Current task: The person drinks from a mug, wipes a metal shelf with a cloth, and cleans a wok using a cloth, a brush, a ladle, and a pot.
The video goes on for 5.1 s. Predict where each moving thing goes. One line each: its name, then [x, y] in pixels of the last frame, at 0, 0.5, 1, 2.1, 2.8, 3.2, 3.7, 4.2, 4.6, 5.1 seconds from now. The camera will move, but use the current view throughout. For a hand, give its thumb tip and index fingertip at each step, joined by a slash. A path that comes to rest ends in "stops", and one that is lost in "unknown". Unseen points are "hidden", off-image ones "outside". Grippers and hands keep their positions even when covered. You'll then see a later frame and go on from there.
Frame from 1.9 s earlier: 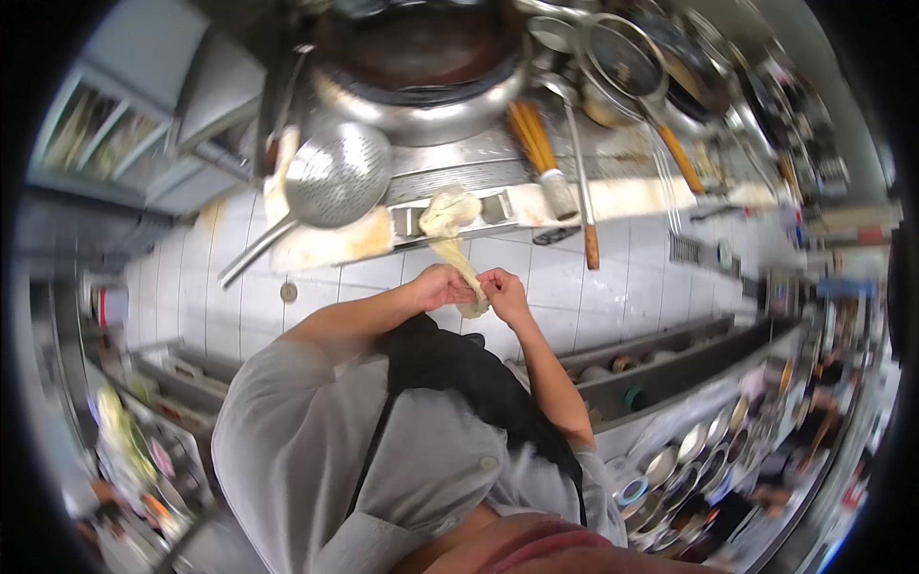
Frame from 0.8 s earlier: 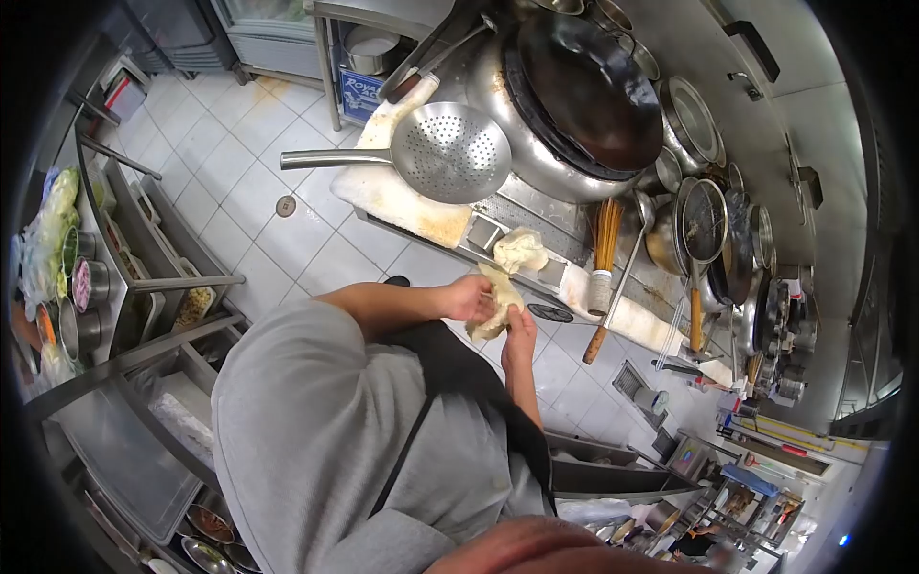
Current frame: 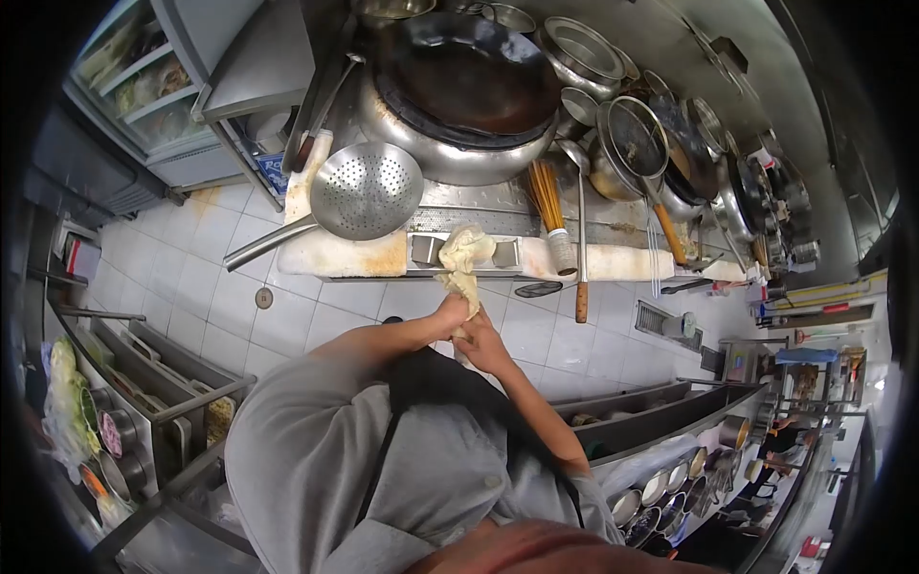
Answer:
white mug with blue interior: [596, 521] [596, 521] [596, 521] [596, 521] [596, 521] [596, 521] [597, 520] [593, 520] [595, 536] outside
pale yellow cloth glove: [464, 293] [461, 305] [465, 306] [471, 303] [445, 288] [470, 294] hidden hidden hidden hidden
left hand: [473, 298]/[479, 301] [457, 293]/[472, 299] [468, 303]/[479, 313] [449, 310]/[449, 322] [446, 311]/[441, 318] [480, 339]/[472, 342] [510, 353]/[505, 353] [481, 325]/[475, 325] [476, 342]/[472, 342] [494, 362]/[490, 363]
right hand: [458, 337]/[455, 324] [464, 303]/[457, 291] [456, 338]/[461, 314] [458, 332]/[466, 331] [554, 421]/[537, 424] [581, 529]/[589, 538] [580, 526]/[580, 536] [586, 527]/[578, 518] [582, 549]/[570, 543] outside

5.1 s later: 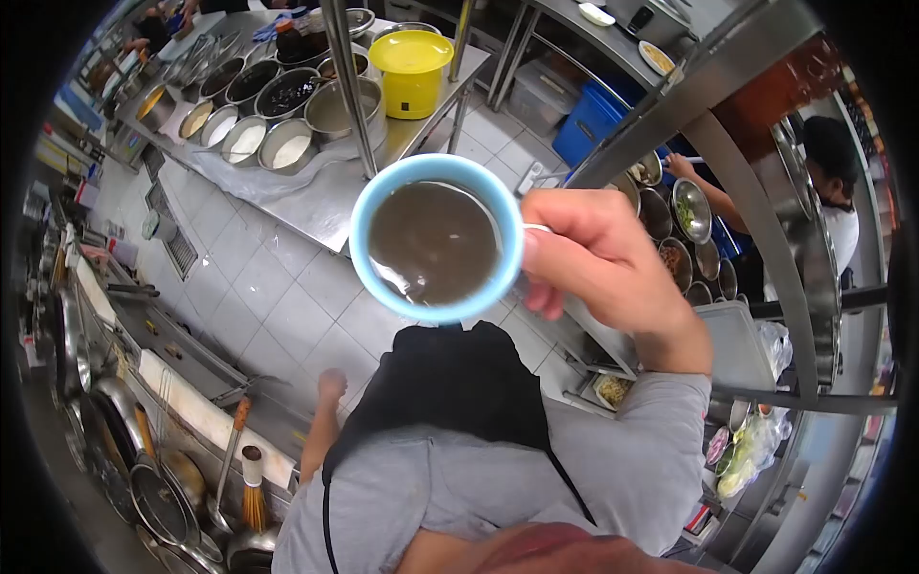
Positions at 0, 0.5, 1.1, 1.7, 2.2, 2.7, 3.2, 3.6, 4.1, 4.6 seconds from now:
white mug with blue interior: [437, 238] [596, 370] [559, 344] [498, 280] [436, 273] [464, 247] [424, 260] [422, 349] [409, 408] [414, 421]
left hand: [340, 371]/[345, 374] [341, 366]/[342, 362] [336, 379]/[335, 376] [337, 400]/[342, 406] [350, 414]/[350, 407] [352, 415]/[354, 415] [347, 398]/[349, 398] [347, 414]/[348, 413] stops
right hand: [516, 242]/[537, 278] [694, 383]/[682, 348] [673, 399]/[667, 334] [656, 325]/[641, 263] [471, 267]/[476, 283] [493, 251]/[502, 268] [476, 263]/[486, 272] [515, 344]/[454, 299] [513, 429]/[506, 386] [484, 475]/[491, 400]

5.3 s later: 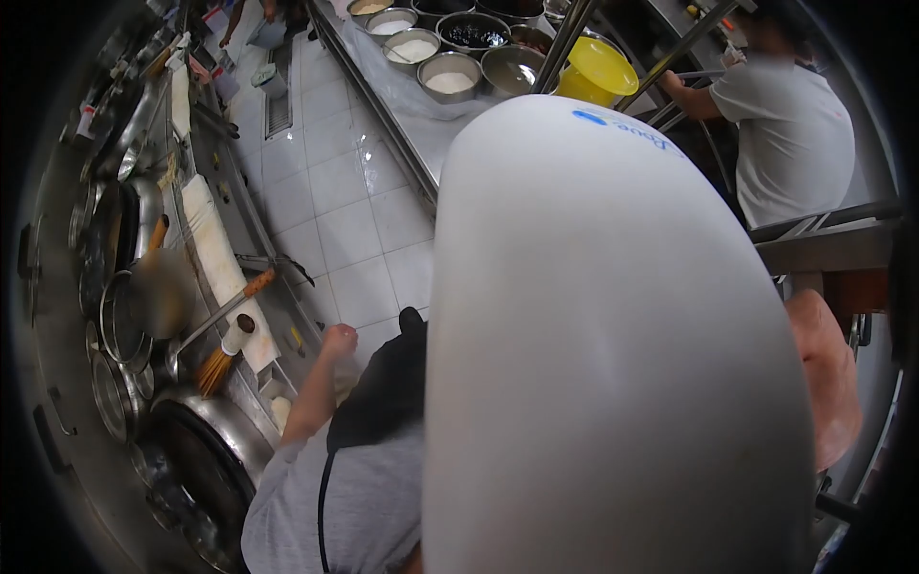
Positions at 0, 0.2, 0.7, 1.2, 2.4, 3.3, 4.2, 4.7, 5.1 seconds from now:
white mug with blue interior: [615, 344] [622, 336] [626, 318] [594, 353] [478, 216] [527, 319] [740, 390] [765, 350] [758, 351]
left hand: [355, 334]/[354, 334] [355, 335]/[354, 333] [358, 347]/[357, 337] [361, 342]/[363, 343] [367, 337]/[364, 335] [447, 221]/[450, 186] [371, 318]/[366, 301] [377, 310]/[375, 299] [369, 317]/[367, 306]
right hand: [671, 448]/[719, 389] [676, 452]/[734, 396] [690, 454]/[766, 402] [725, 385]/[707, 342] [522, 238]/[530, 253] [650, 361]/[656, 335] [776, 458]/[805, 419] [771, 455]/[825, 420] [749, 470]/[818, 444]

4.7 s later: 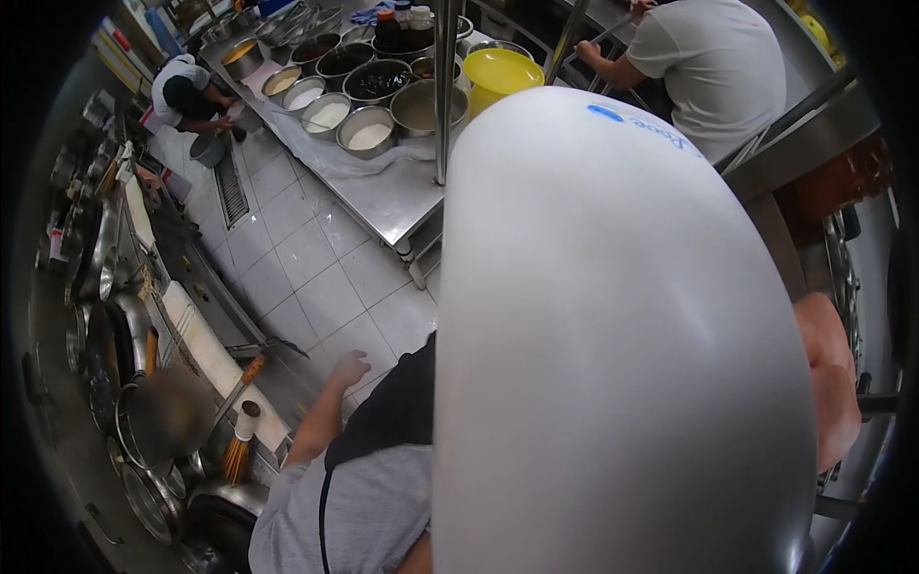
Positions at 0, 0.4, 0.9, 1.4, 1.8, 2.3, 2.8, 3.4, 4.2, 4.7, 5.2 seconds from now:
white mug with blue interior: [620, 337] [616, 339] [581, 382] [557, 383] [421, 299] [472, 277] [441, 303] [247, 433] [252, 525] [307, 444] [344, 262]
left hand: [368, 366]/[364, 356] [363, 375]/[359, 364] [364, 379]/[359, 370] [364, 387]/[359, 377] [364, 394]/[364, 383] [361, 382]/[359, 374] [385, 390]/[381, 385] [418, 494]/[411, 489] outside [359, 539]/[347, 534] [355, 448]/[346, 438]
right hand: [673, 445]/[732, 398] [654, 462]/[728, 429] [623, 538]/[720, 489] [579, 554]/[701, 547] [491, 310]/[499, 338] [490, 297]/[489, 306] [458, 309]/[464, 313] [240, 432]/[237, 413] [248, 522]/[236, 509] [313, 436]/[324, 430] [347, 263]/[351, 269]

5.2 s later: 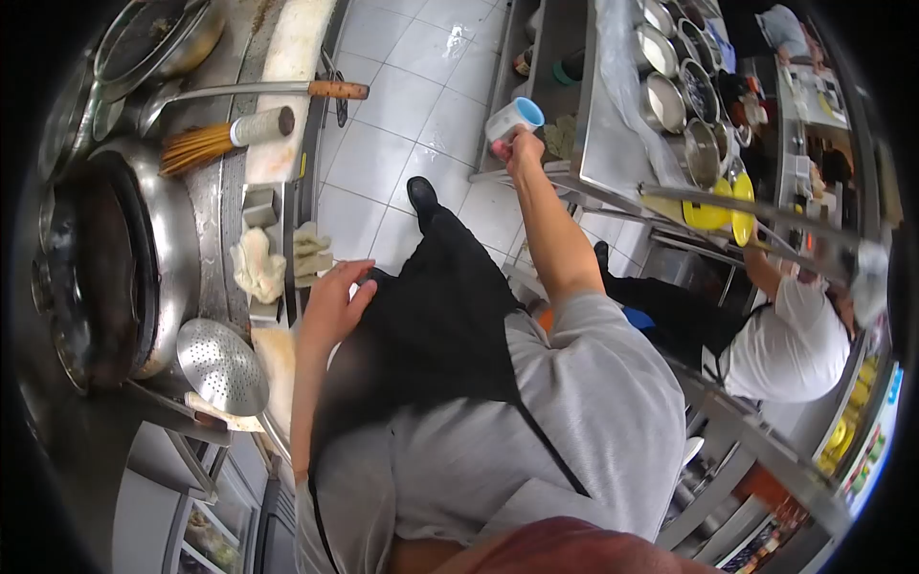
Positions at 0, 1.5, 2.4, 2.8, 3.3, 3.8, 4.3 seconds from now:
left hand: [369, 285]/[366, 264] [331, 332]/[321, 305] unknown
right hand: [517, 125]/[509, 131] [385, 149]/[388, 148] unknown

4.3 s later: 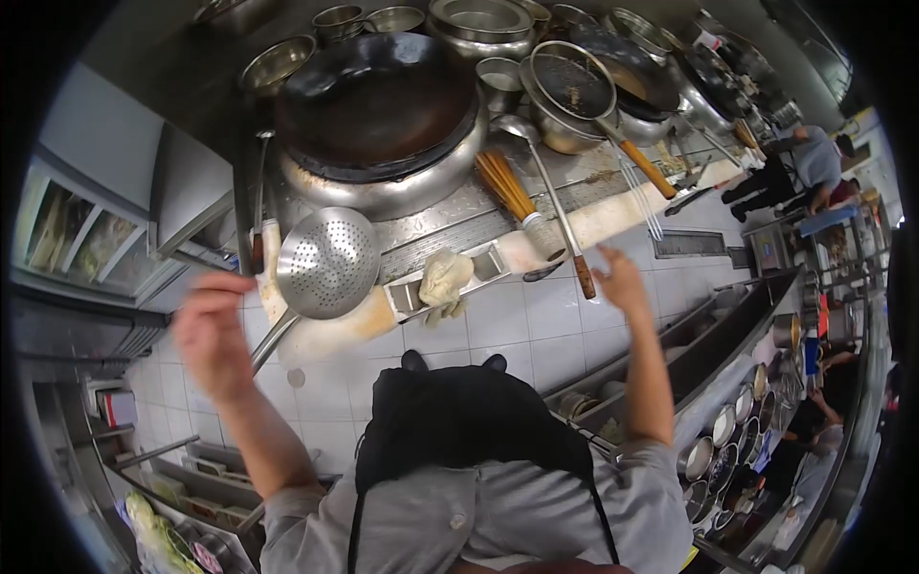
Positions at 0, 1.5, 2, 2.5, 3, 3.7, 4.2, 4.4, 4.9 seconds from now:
long steel ladle with wooden handle: [553, 198] [533, 24] [503, 97] [503, 21] [510, 15] [481, 96] [513, 18] [506, 17] [501, 44]
left hand: [205, 327]/[230, 298] [423, 157]/[412, 155] [391, 224]/[385, 216] [382, 433]/[382, 437] [387, 449]/[389, 445] [377, 414]/[382, 415] [386, 433]/[381, 423] [397, 450]/[396, 446] [366, 385]/[369, 391]
right hand: [595, 267]/[600, 246] [533, 8]/[537, 13] [552, 103]/[527, 114] [532, 53]/[529, 40] [521, 2]/[521, 5] [525, 131]/[520, 110] [520, 36]/[521, 38] [516, 10]/[520, 14] [543, 41]/[516, 51]

